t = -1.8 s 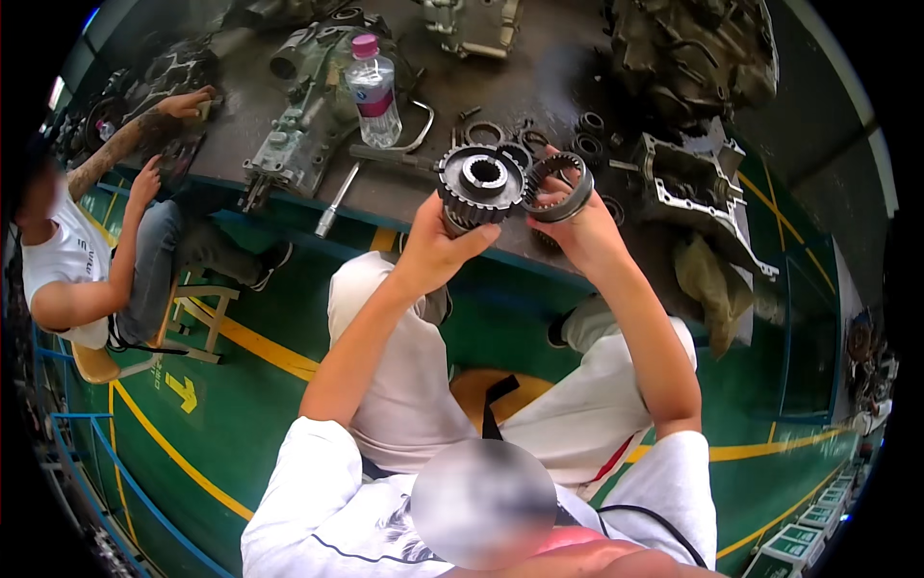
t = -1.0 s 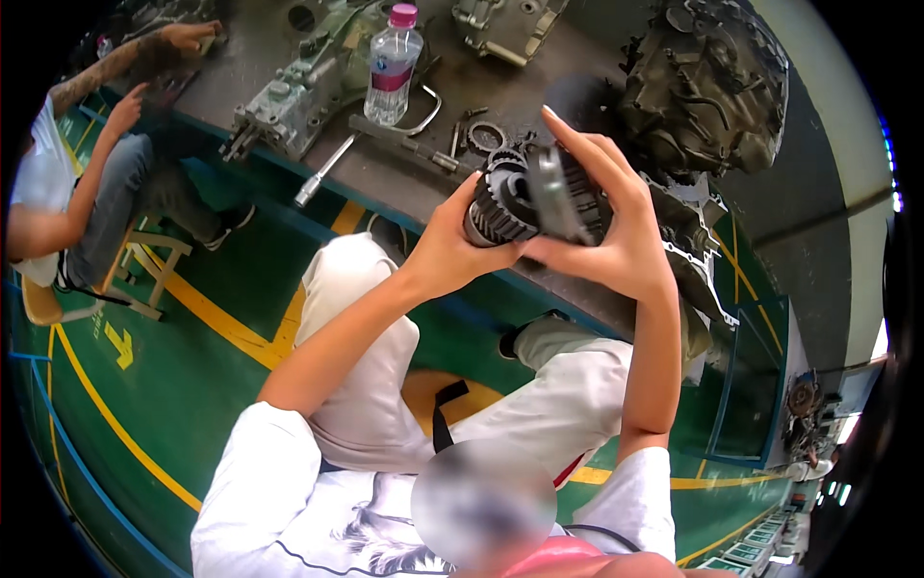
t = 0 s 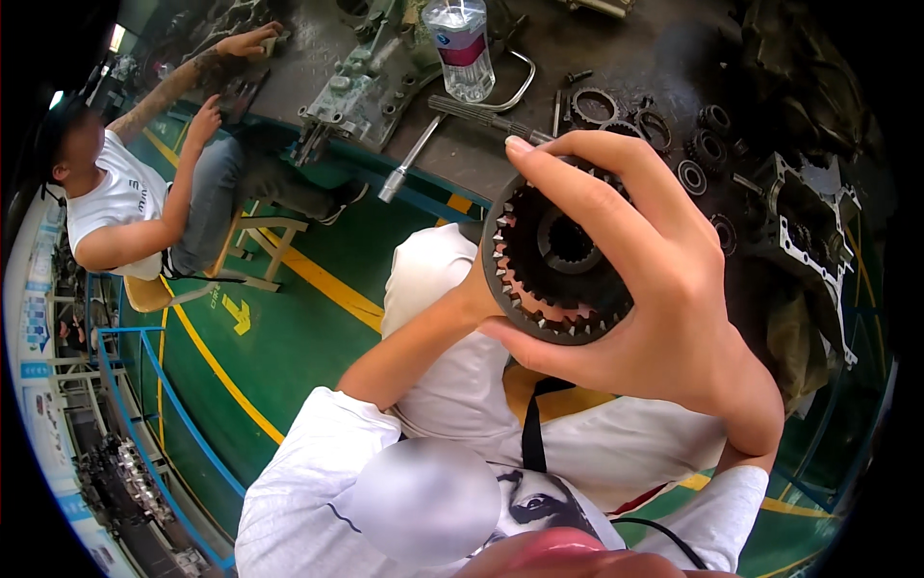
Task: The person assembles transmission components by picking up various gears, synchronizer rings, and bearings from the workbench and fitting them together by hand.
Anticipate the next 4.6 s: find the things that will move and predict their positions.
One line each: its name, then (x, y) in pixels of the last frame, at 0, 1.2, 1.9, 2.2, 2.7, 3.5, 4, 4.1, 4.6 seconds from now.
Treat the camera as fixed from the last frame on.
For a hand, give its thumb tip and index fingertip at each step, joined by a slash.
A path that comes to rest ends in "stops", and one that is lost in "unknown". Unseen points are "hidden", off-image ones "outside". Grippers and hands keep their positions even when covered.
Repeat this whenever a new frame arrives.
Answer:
internally toothed synchronizer sleeve: (563, 251) (545, 278) (547, 287) (542, 288) (550, 279) (548, 228) (557, 230) (558, 231) (563, 235)
right hand: (532, 309)/(524, 154) (525, 333)/(495, 188) (528, 337)/(508, 192) (528, 337)/(504, 194) (526, 323)/(517, 181) (526, 311)/(593, 98) (539, 314)/(583, 109) (541, 311)/(579, 116) (526, 312)/(577, 132)

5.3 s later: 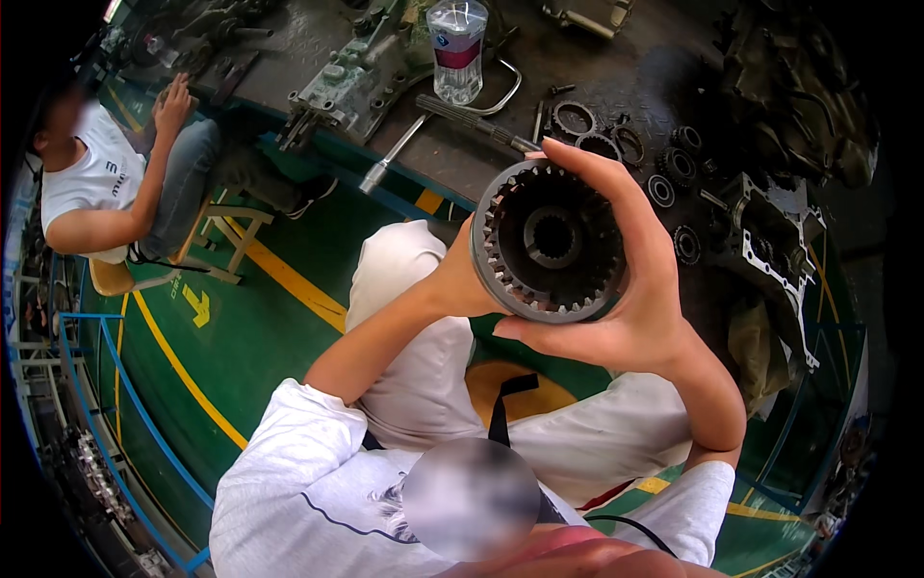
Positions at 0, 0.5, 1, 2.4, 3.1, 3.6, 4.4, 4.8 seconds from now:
input shaft with helical gear: hidden hidden hidden hidden hidden hidden (526, 263) (559, 240)
splined synchronizer hub: (552, 237) (550, 259) (552, 266) (553, 279) (552, 279) (555, 268) (579, 238) (595, 203)
internally toothed synchronizer sleeve: (550, 241) (556, 255) (563, 269) hidden (551, 280) (550, 271) (568, 243) (583, 208)
left hand: (561, 301)/(552, 172) (548, 344)/(571, 214) (544, 334)/(564, 214) (538, 353)/(579, 228) (536, 351)/(574, 227) (546, 338)/(567, 222) (572, 317)/(590, 226) (578, 294)/(589, 217)

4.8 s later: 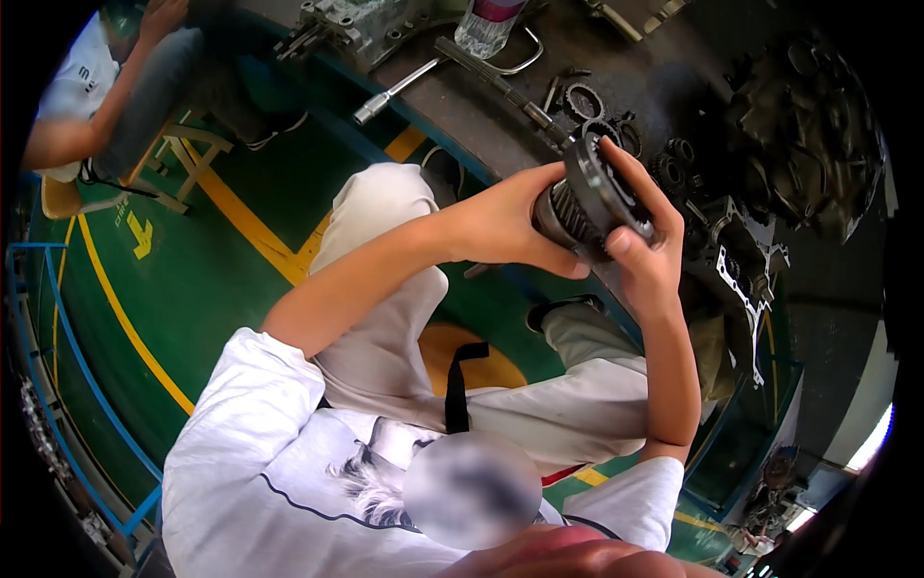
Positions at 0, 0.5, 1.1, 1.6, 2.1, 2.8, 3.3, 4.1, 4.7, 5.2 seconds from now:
input shaft with helical gear: (564, 212) (573, 195) (573, 199) (560, 201) (540, 206) (553, 208) (565, 235) (567, 241) (568, 245) (565, 236)
splined synchronizer hub: (614, 185) (601, 166) (602, 172) (611, 181) (601, 187) (612, 185) (688, 120) (619, 75) stops
internally toothed synchronizer sleeve: (606, 186) (596, 171) (597, 176) (603, 184) (596, 192) (605, 189) (686, 121) (618, 78) stops
small helical gear with collar: (680, 150) (680, 150) (680, 150) (680, 150) (680, 150) (680, 150) (680, 150) (680, 150) (681, 135) (676, 95)
left hand: (577, 269)/(596, 197) (579, 241)/(587, 202) (578, 240)/(584, 203) (587, 252)/(591, 194) (577, 256)/(586, 193) (573, 261)/(577, 217) (576, 286)/(582, 241) unknown
right hand: (601, 243)/(601, 148) (629, 190)/(595, 141) (626, 191)/(598, 146) (582, 224)/(598, 149) (565, 226)/(599, 148) (573, 220)/(605, 152) (670, 119)/(676, 106) (600, 83)/(619, 65) (667, 127)/(682, 123) (669, 102)/(678, 94)

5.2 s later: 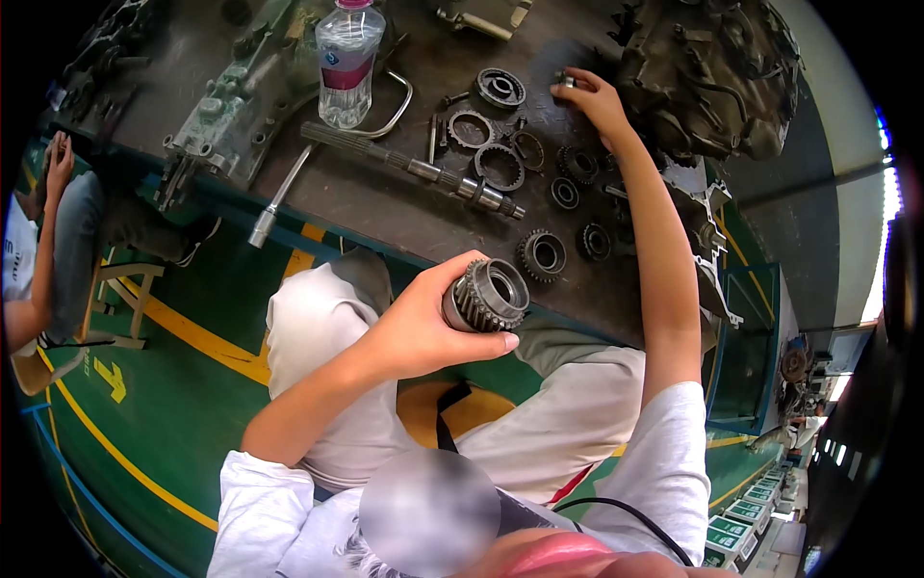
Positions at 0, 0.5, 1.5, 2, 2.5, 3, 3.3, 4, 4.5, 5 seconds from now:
small helical gear with collar: (564, 81) (539, 66) (513, 75) (515, 75) (575, 115) (568, 123) stops
right hand: (560, 89)/(567, 75) (560, 65)/(542, 54) (506, 92)/(510, 64) (501, 89)/(514, 64) (566, 125)/(581, 109) (565, 130)/(592, 121) (556, 166)/(590, 155) (557, 160)/(579, 131) (557, 160)/(579, 138) (553, 168)/(556, 121)

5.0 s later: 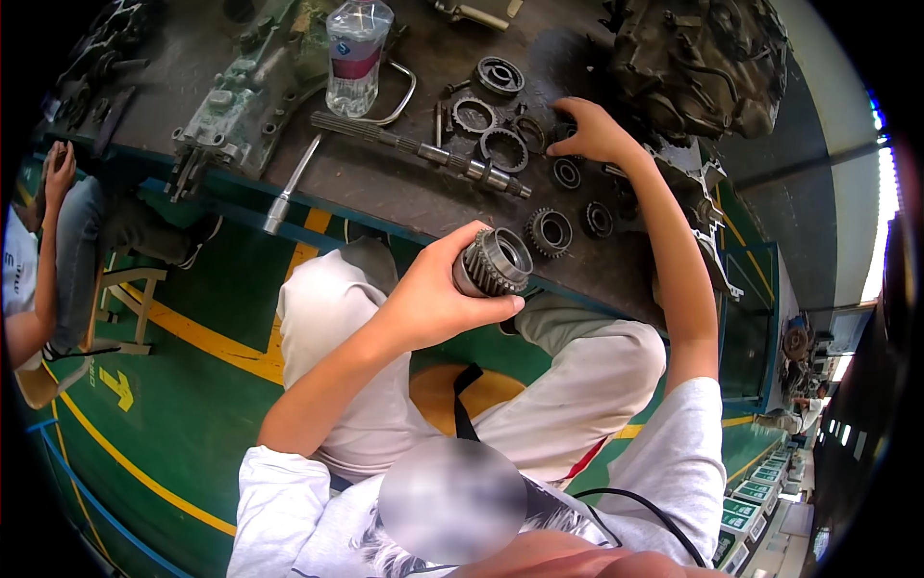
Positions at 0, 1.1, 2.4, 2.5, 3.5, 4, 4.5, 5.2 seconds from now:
wide flat toothed gear: (564, 136) (564, 136) (563, 135) (564, 134) (515, 58) (502, 63) stops
thin dark bronze ring: (528, 134) (502, 71) (499, 73) (499, 73) (499, 73) hidden hidden hidden
left hand: (519, 308)/(504, 261) (520, 306)/(507, 264) (515, 302)/(501, 258) (516, 303)/(502, 259) (523, 310)/(510, 262) (531, 309)/(522, 265) (526, 304)/(514, 262) unknown
right hand: (552, 151)/(553, 106) (491, 82)/(514, 63) (555, 153)/(571, 125) (557, 150)/(573, 121) (514, 45)/(533, 46) (503, 56)/(512, 47) (478, 82)/(502, 49) (488, 87)/(510, 51)

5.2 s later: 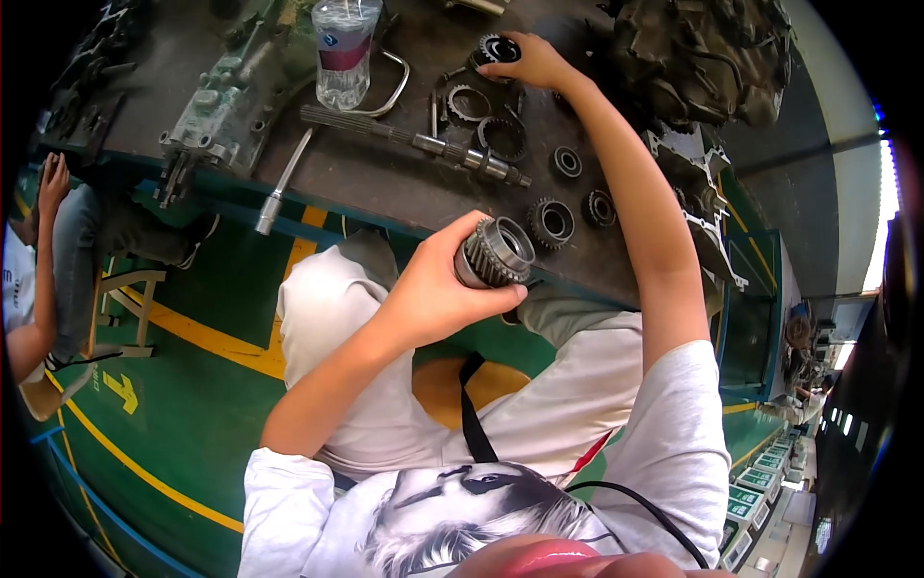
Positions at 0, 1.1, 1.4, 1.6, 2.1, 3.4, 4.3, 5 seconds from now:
input shaft with helical gear: hidden (470, 237) (462, 226) (463, 225) (487, 267) (496, 287) (497, 291) (469, 233)
small helical gear with collar: hidden (568, 89) (564, 77) (563, 154) (537, 246) (549, 275) (554, 281) (623, 178)
right hand: (484, 74)/(505, 37) (551, 99)/(579, 92) (563, 92)/(574, 78) (566, 177)/(555, 131) (534, 293)/(533, 198) (566, 288)/(550, 256) (556, 305)/(526, 242) (649, 161)/(610, 155)

